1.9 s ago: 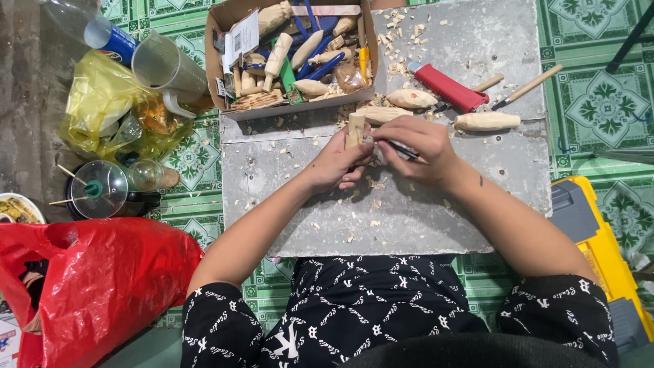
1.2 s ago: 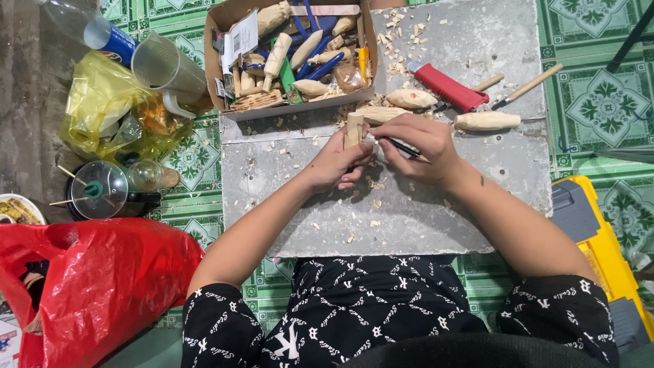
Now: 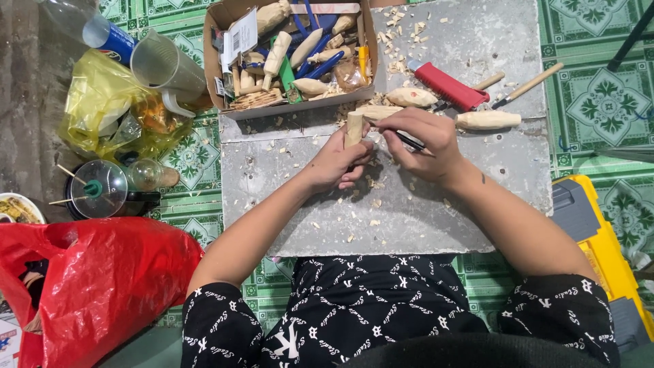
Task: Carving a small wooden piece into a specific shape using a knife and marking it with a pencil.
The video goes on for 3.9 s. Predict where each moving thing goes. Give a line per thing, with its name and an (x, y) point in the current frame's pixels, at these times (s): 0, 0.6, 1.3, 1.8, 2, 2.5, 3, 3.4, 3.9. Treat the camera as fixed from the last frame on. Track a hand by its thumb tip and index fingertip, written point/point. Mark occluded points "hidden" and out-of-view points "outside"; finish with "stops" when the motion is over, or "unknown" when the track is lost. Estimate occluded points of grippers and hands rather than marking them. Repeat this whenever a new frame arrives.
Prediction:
small carved wooden piece: (354, 132) (353, 132) (353, 132) (354, 132) (354, 133) (354, 133) (361, 139) (364, 146) (364, 160)
black pencil: (405, 139) (405, 139) (405, 136) (404, 142) (402, 146) (399, 149) (417, 133) (412, 132) (404, 143)
left hand: (368, 146)/(364, 132) (368, 147)/(365, 133) (366, 150)/(363, 134) (369, 147)/(366, 131) (369, 145)/(364, 133) (369, 144)/(366, 133) (371, 153)/(369, 137) (380, 158)/(367, 154) (371, 172)/(371, 166)
right hand: (386, 130)/(377, 126) (385, 130)/(378, 127) (387, 125)/(379, 124) (384, 132)/(376, 130) (381, 135)/(374, 133) (380, 139)/(371, 136) (391, 129)/(387, 127) (391, 137)/(386, 141) (386, 148)/(380, 152)

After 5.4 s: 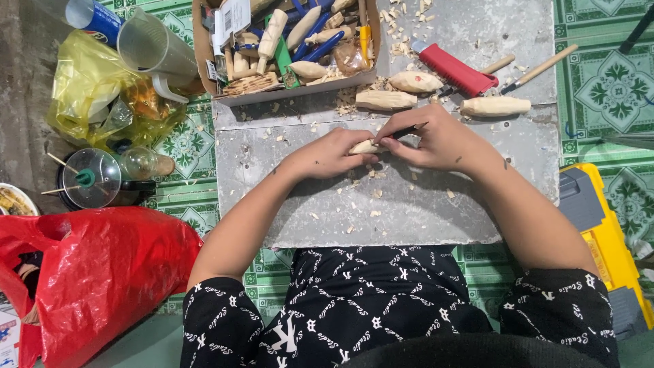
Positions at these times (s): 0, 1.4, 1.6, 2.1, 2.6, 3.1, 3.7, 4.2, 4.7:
small carved wooden piece: (363, 147) (361, 142) (362, 141) (362, 140) (363, 139) (363, 140) (367, 140) (359, 109) (346, 99)
black pencil: (403, 132) (404, 131) (406, 129) (405, 129) (407, 128) (407, 125) (413, 116) (403, 91) (389, 109)
left hand: (372, 160)/(374, 156) (374, 157)/(369, 158) (373, 155)/(369, 156) (371, 155)/(367, 157) (373, 155)/(368, 156) (373, 153)/(369, 155) (376, 153)/(374, 149) (371, 119)/(374, 95) (364, 115)/(349, 88)
right hand: (386, 138)/(378, 141) (386, 137)/(379, 140) (389, 136)/(383, 139) (388, 134)/(382, 138) (387, 133)/(380, 135) (387, 132)/(381, 133) (393, 124)/(389, 131) (406, 115)/(423, 118) (399, 131)/(416, 130)

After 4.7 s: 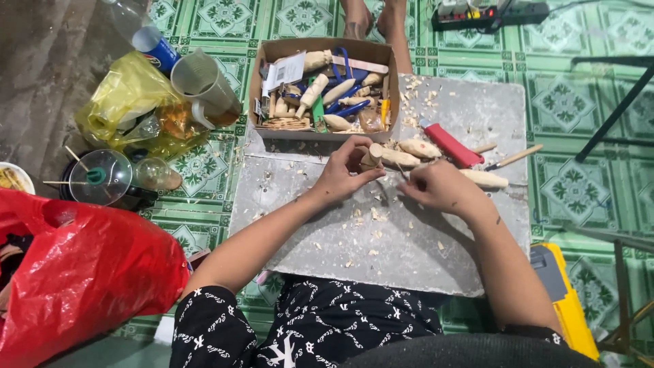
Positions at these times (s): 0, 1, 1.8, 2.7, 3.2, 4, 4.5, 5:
small carved wooden piece: (371, 156) (379, 170) (361, 143) (367, 150) (375, 166) stops
red-handled carving knife: (451, 144) (451, 144) (451, 144) (434, 140) (402, 179) stops
left hand: (383, 171)/(375, 148) (388, 182)/(386, 162) (366, 141)/(372, 141) (381, 158)/(381, 152) (395, 188)/(386, 170) (396, 186)/(388, 169) (398, 183)/(384, 172) (398, 187)/(382, 174)
right hand: (406, 191)/(420, 193) (406, 192)/(422, 195) (424, 164)/(428, 159) (428, 155)/(428, 120) (399, 184)/(393, 160) (401, 187)/(394, 163) stops

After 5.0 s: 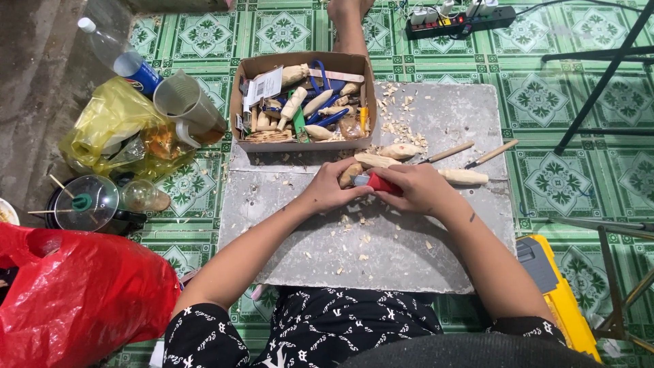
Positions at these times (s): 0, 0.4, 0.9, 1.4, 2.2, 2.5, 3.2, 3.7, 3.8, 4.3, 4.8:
left hand: (375, 194)/(359, 183) (375, 191)/(352, 185) (371, 178)/(345, 186) (366, 172)/(348, 182) (367, 179)/(353, 174) (369, 184)/(353, 176) (372, 182)/(352, 178) (372, 178)/(348, 180) (373, 179)/(349, 183) (371, 176)/(350, 179) (371, 180)/(355, 173)

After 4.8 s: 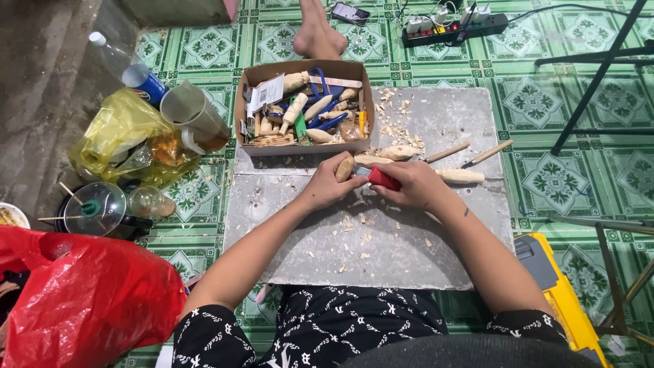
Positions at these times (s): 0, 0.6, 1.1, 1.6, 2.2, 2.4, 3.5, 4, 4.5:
small carved wooden piece: (344, 169) (350, 175) (353, 178) (346, 169) (346, 161) (345, 159) stops
red-handled carving knife: (380, 178) (380, 181) (378, 176) (374, 179) (372, 172) (371, 169) (371, 164) (376, 160) (377, 162)
left hand: (370, 182)/(354, 175) (372, 185)/(357, 180) (373, 183)/(357, 184) (357, 178)/(357, 171) (354, 174)/(360, 161) (358, 176)/(360, 160) (369, 171)/(347, 167) (355, 153)/(348, 165) (356, 159)/(356, 163)
right hand: (376, 188)/(372, 168) (376, 192)/(371, 172) (373, 186)/(370, 164) (371, 190)/(367, 169) (371, 184)/(366, 161) (368, 183)/(363, 159) (367, 173)/(365, 151) stops

